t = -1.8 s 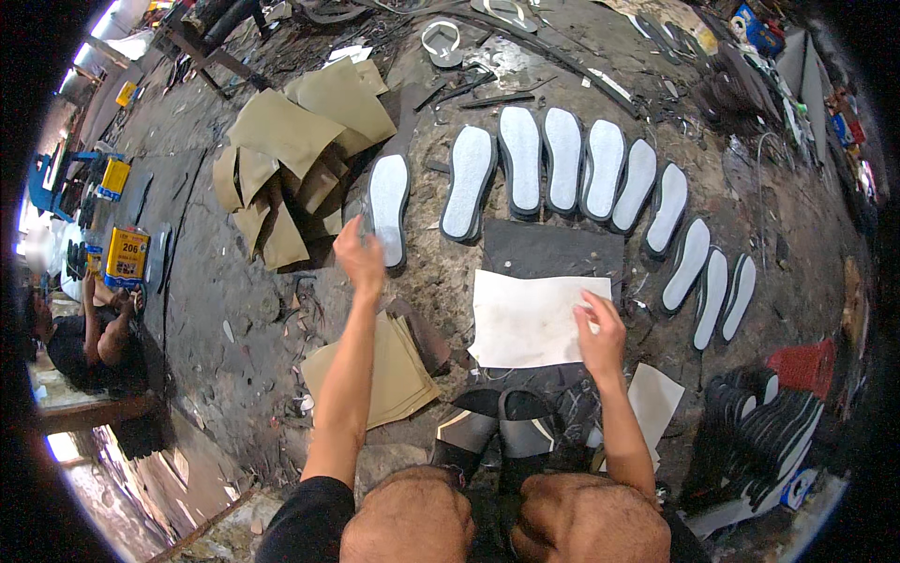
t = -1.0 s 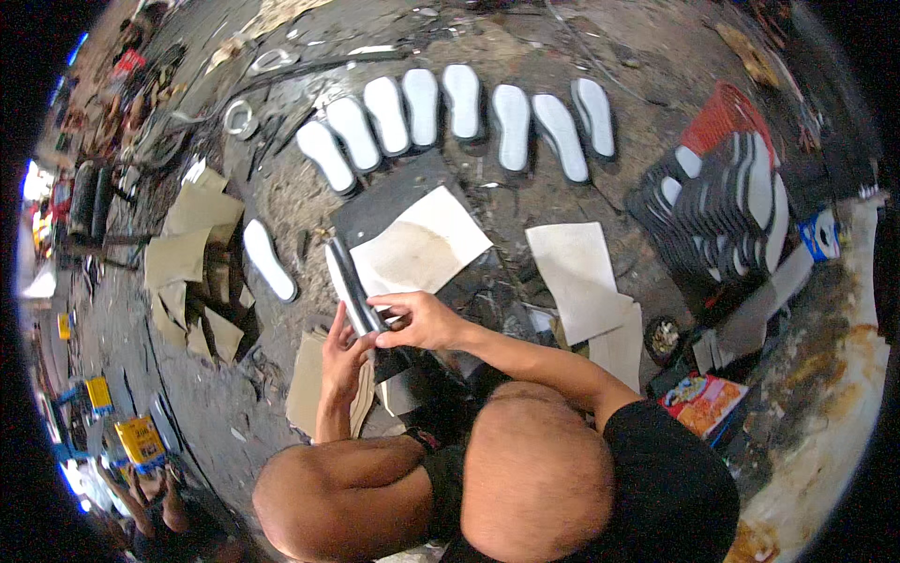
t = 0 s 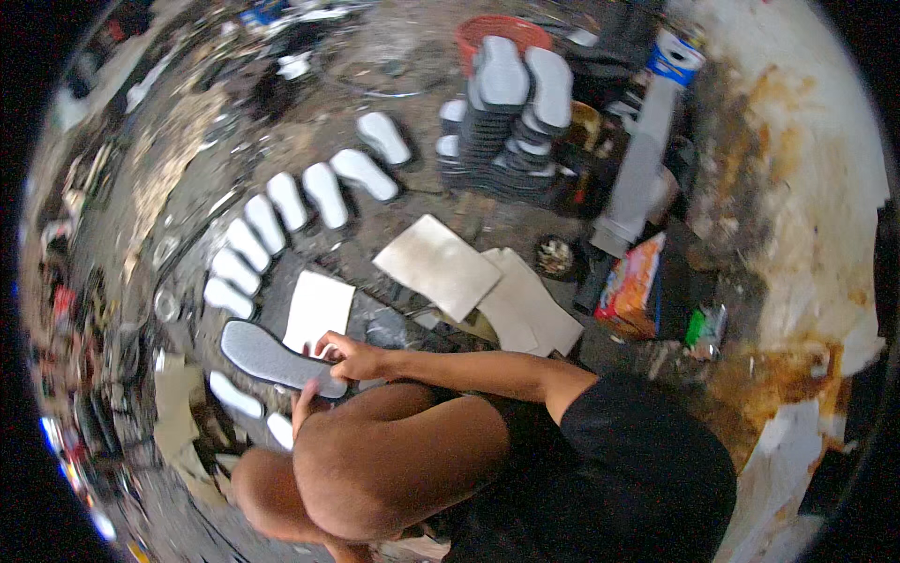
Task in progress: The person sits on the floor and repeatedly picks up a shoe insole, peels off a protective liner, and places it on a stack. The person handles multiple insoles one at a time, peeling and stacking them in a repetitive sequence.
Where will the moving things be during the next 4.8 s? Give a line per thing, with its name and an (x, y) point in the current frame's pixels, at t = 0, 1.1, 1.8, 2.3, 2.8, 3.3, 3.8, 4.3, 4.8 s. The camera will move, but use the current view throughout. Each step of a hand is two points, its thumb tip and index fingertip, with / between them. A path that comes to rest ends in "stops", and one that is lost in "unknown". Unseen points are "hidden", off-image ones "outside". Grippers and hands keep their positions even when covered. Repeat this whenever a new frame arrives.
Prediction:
tan sheet with white backing: (319, 310) (319, 310) (325, 313) (310, 322) (317, 331) (317, 331) (317, 331) (322, 325) (238, 362)
black insole with white pad: (281, 359) (269, 315) (323, 213) (324, 184) (348, 303) (350, 316) (350, 316) (344, 315) (312, 328)
black insole with white pad: (281, 431) (300, 444) stops
left hand: (342, 364)/(321, 326) (205, 383)/(189, 368) (351, 336)/(324, 334) (289, 338)/(279, 339) (309, 354)/(301, 360) (315, 351)/(309, 356) (314, 348)/(309, 352) (301, 350)/(304, 350) (213, 355)/(221, 339)
right hand: (334, 375)/(315, 353) (300, 297)/(303, 265) (345, 206)/(354, 184) (347, 174)/(358, 146) (345, 258)/(345, 239) (356, 276)/(355, 261) (355, 277)/(355, 261) (342, 273)/(351, 263) (243, 334)/(221, 306)

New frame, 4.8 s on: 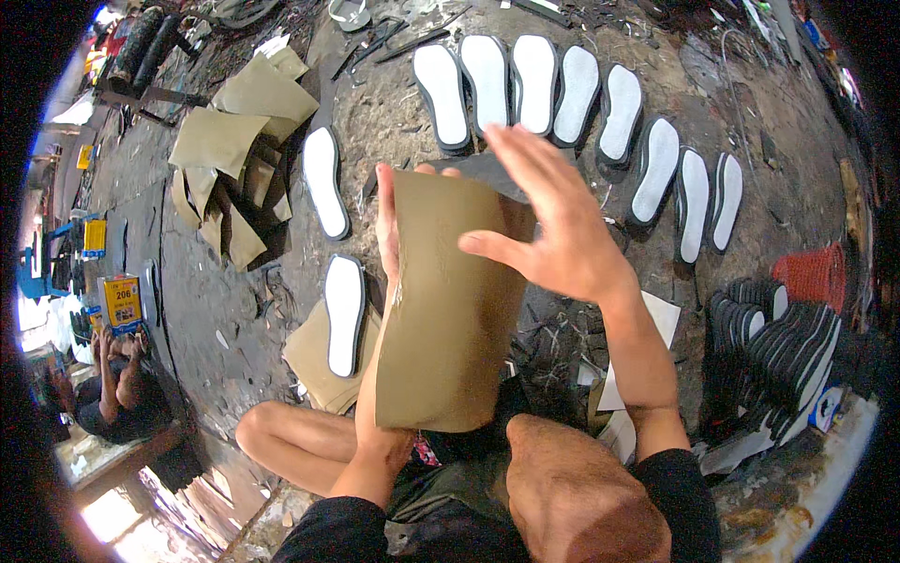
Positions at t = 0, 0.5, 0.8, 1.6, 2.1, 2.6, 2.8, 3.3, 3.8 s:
tan sheet with white backing: (447, 298) (486, 340) (475, 340) (506, 308) (505, 309) (507, 309) (501, 320) (520, 232) (481, 255)
black insole with white pad: (503, 252) (467, 250) (450, 243) (488, 224) hidden hidden hidden (497, 204) (485, 212)
black insole with white pad: (345, 314) (345, 314) (345, 314) (345, 314) (345, 314) (345, 314) (345, 314) (346, 299) (513, 289)
left hand: (377, 171)/(425, 185) (395, 225)/(469, 189) (457, 314)/(423, 231) (479, 327)/(467, 255) (473, 314)/(453, 252) (461, 262)/(467, 239) (446, 247)/(469, 236) (365, 330)/(326, 308) (489, 324)/(512, 306)
right hand: (481, 243)/(495, 165) (516, 297)/(523, 276) (527, 312)/(515, 306) (525, 261)/(539, 242) (498, 268)/(494, 228) (506, 273)/(490, 207) (508, 261)/(487, 220) (468, 336)/(454, 288) (594, 267)/(616, 213)

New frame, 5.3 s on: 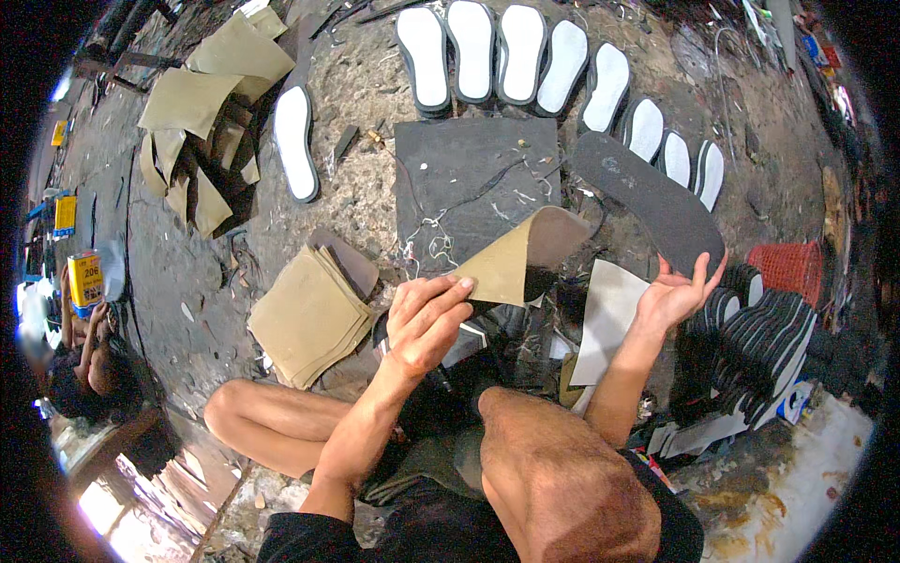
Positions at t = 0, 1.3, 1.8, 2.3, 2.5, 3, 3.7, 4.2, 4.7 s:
tan sheet with white backing: (520, 258) (472, 249) (473, 245) (441, 257) (410, 274) (423, 339) (462, 305) (436, 266) (393, 220)
black insole with white pad: (464, 174) (464, 174) (473, 264) hidden hidden hidden hidden hidden hidden
black insole with white pad: (650, 203) (475, 222) (479, 218) (376, 220) (383, 224) (418, 244) hidden hidden hidden
left hand: (459, 304)/(463, 303) (418, 206)/(405, 195) (418, 203)/(406, 192) (340, 183)/(366, 184) (312, 143)/(349, 158) (329, 186)/(396, 196) (424, 239)/(442, 242) (338, 195)/(345, 186) (260, 341)/(256, 342)
right hand: (708, 255)/(728, 248) (537, 241)/(552, 221) (534, 241)/(554, 221) (511, 320)/(522, 301) (473, 311)/(469, 244) (474, 278)/(482, 264) (494, 241)/(487, 208) (470, 240)/(465, 197) (412, 177)/(405, 151)

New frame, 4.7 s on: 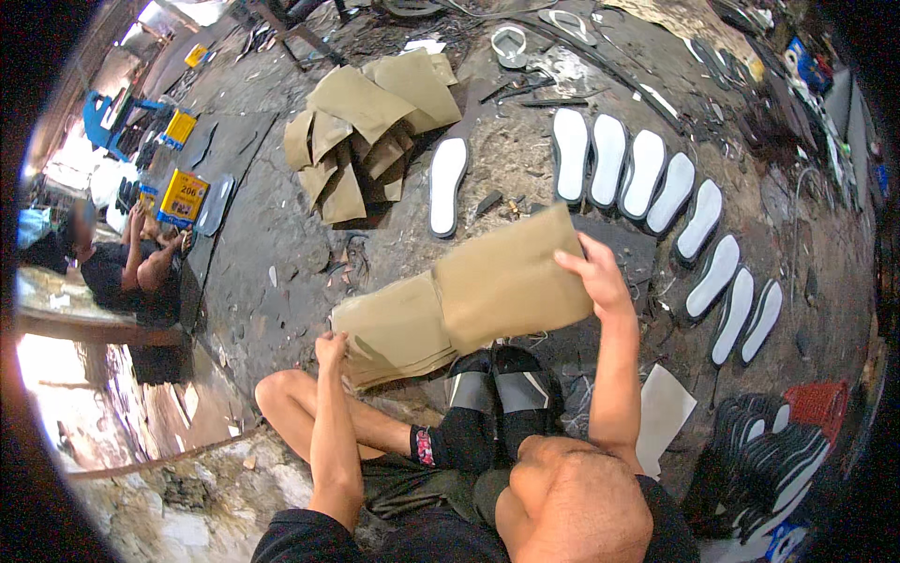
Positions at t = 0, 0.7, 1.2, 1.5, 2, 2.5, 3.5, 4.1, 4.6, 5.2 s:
tan sheet with white backing: (512, 279) (345, 108) stops
stack of tan sheets: (394, 331) (427, 306) (409, 304) (393, 305) (417, 311) stops
tan sheet with white backing: hidden (441, 286) (418, 299) (481, 305) (631, 298) (568, 340) (588, 300) stops
black insole with white pad: (570, 155) (570, 155) (570, 155) (570, 155) (570, 155) (570, 155) (563, 142) (558, 152) (501, 191) (527, 274)
stacked pair of black and white insoles: (607, 160) (607, 160) (607, 160) (607, 160) (607, 160) (607, 160) (600, 155) (603, 167) (591, 163) (588, 165)
left hand: (339, 331)/(333, 331) (386, 328)/(370, 290) (367, 298)/(364, 289) (353, 300)/(355, 293) (367, 319)/(346, 304) (545, 357)/(547, 331) (498, 263)/(494, 251) (522, 182)/(531, 190) (480, 202)/(500, 209) (494, 333)/(498, 304)
right hand: (554, 248)/(551, 226) (391, 311)/(412, 308) (425, 309)/(426, 311) (527, 311)/(528, 309) (646, 347)/(639, 340) (644, 343)/(693, 299) (542, 180)/(555, 161) (539, 186)/(568, 163) (577, 207)/(595, 181) (512, 346)/(532, 297)

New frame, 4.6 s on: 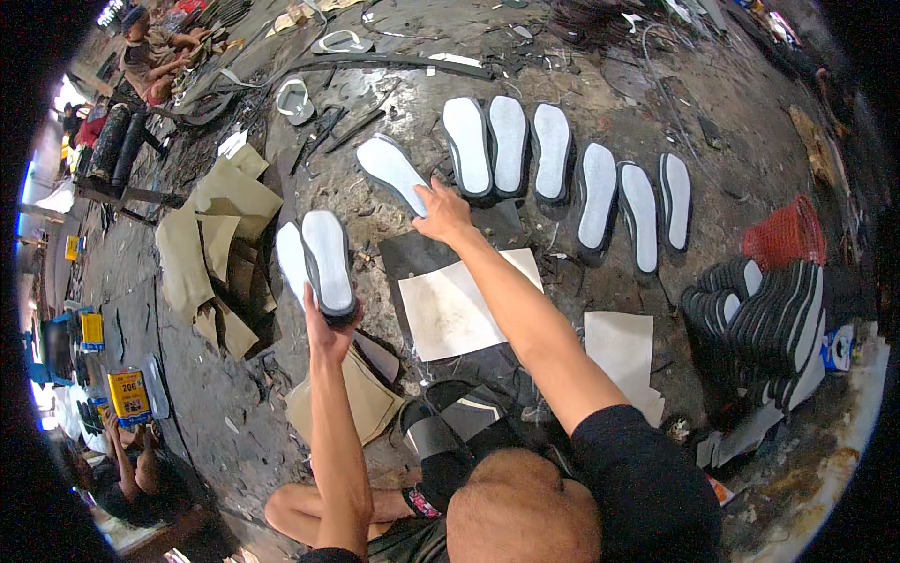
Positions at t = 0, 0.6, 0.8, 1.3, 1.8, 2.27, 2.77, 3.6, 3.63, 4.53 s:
tan sheet with white backing: (471, 303) (471, 303) (471, 303) (471, 303) (484, 304) (490, 299) (469, 324) (469, 324) (469, 324) (497, 304)
black insole with white pad: (328, 262) (384, 330) (411, 306) (513, 304) (620, 247) (613, 235) (485, 291) (470, 296) (470, 297) hidden
black insole with white pad: hidden (362, 335) (370, 360) (358, 379) stops
left hand: (317, 283)/(340, 275) (398, 391)/(390, 360) (368, 407)/(362, 379) (440, 365)/(414, 338) (447, 331)/(422, 315) (472, 311)/(453, 301) (407, 300)/(382, 299) (417, 311)/(399, 309) (417, 311)/(399, 310) (472, 386)/(462, 325)
right hand: (410, 223)/(414, 187) (413, 400)/(404, 346) (459, 327)/(455, 302) (492, 338)/(497, 307) (684, 279)/(702, 268) (677, 275)/(687, 264) (555, 267)/(558, 253) (524, 279)/(533, 259) (524, 279)/(532, 260) (474, 316)/(504, 297)

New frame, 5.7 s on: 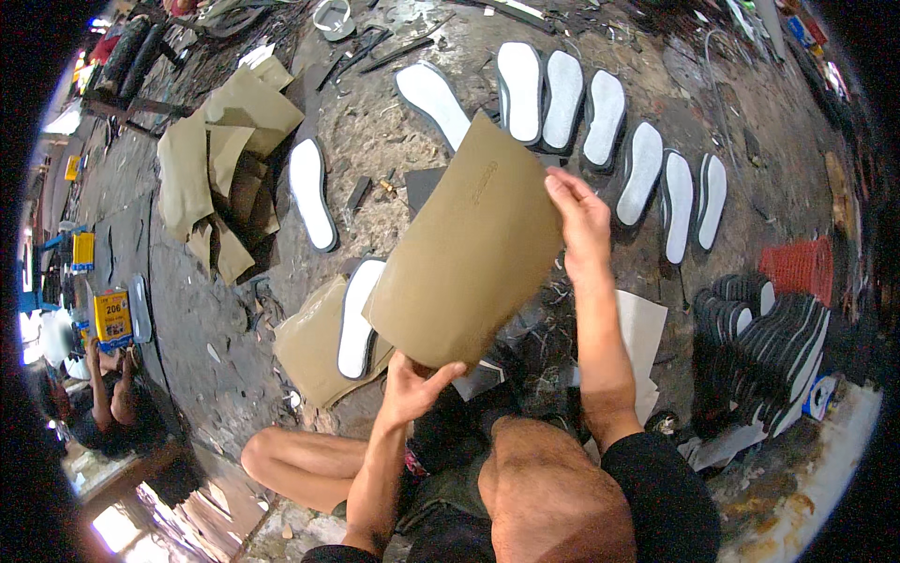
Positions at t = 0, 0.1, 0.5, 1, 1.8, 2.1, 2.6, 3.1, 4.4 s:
tan sheet with white backing: (465, 246) (436, 234) (504, 249) (504, 249) (504, 249) (507, 259) (434, 310) (458, 325) (408, 327)
black insole with white pad: (360, 318) (360, 318) (361, 307) (521, 247) (505, 236) (508, 232) (482, 240) (440, 252) hidden
left hand: (462, 361)/(448, 335) (469, 352)/(449, 323) (376, 342)/(327, 315) (457, 259)/(446, 238) (451, 232)/(437, 219) (437, 220)/(433, 216) (333, 183)/(374, 207) (442, 323)/(410, 255) (307, 318)/(303, 308)
right hand: (544, 187)/(559, 170) (506, 257)/(539, 194) (582, 257)/(606, 224) (589, 244)/(602, 223) (568, 241)/(583, 228) (569, 246)/(576, 241) (440, 246)/(442, 190) (485, 286)/(493, 272) (377, 257)/(393, 250)

